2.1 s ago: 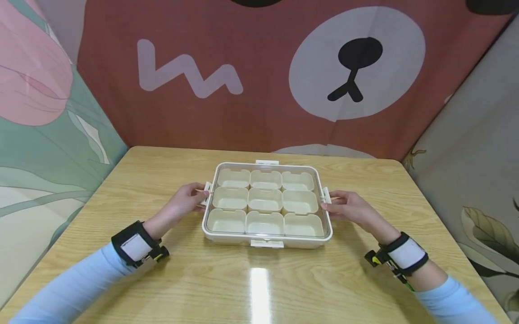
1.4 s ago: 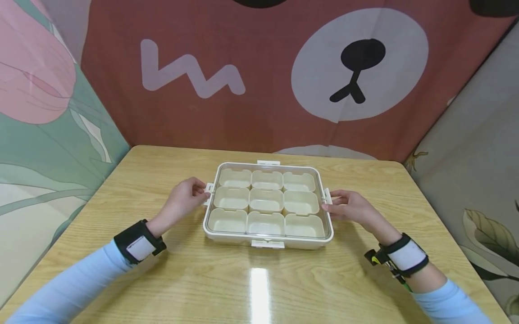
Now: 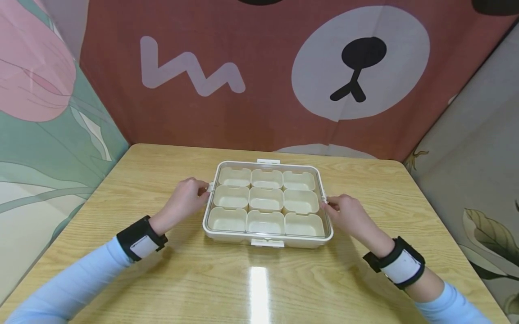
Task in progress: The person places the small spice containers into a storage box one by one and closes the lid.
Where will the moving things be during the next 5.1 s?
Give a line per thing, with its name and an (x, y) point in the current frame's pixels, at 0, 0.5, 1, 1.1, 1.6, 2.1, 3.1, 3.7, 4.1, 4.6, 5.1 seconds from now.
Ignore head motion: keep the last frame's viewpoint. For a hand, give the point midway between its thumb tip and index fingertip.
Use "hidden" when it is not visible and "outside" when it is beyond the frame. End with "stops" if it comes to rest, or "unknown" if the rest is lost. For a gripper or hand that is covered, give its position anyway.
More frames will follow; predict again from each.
left hand: (211, 191) (214, 190) (217, 191) (217, 191) (217, 192) (216, 191) (220, 181) (244, 174) (258, 171) (263, 168) (269, 170)
right hand: (326, 203) (326, 202) (326, 202) (326, 202) (326, 202) (327, 201) (325, 207) (325, 220) (324, 219) (293, 226) (266, 238)

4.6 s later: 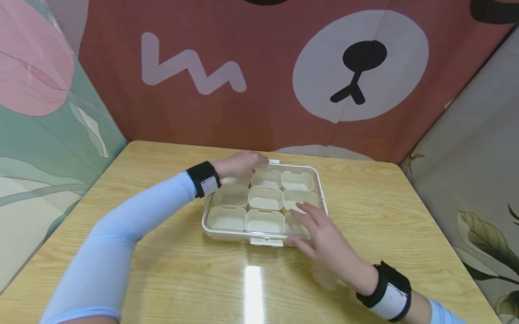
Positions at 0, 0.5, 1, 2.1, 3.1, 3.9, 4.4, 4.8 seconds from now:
left hand: (263, 168) (268, 169) (270, 170) (271, 169) (271, 172) (247, 191) (226, 220) (219, 223)
right hand: (293, 225) (266, 237) (263, 239) (260, 237) (261, 238) (282, 238) (301, 236) (308, 237)

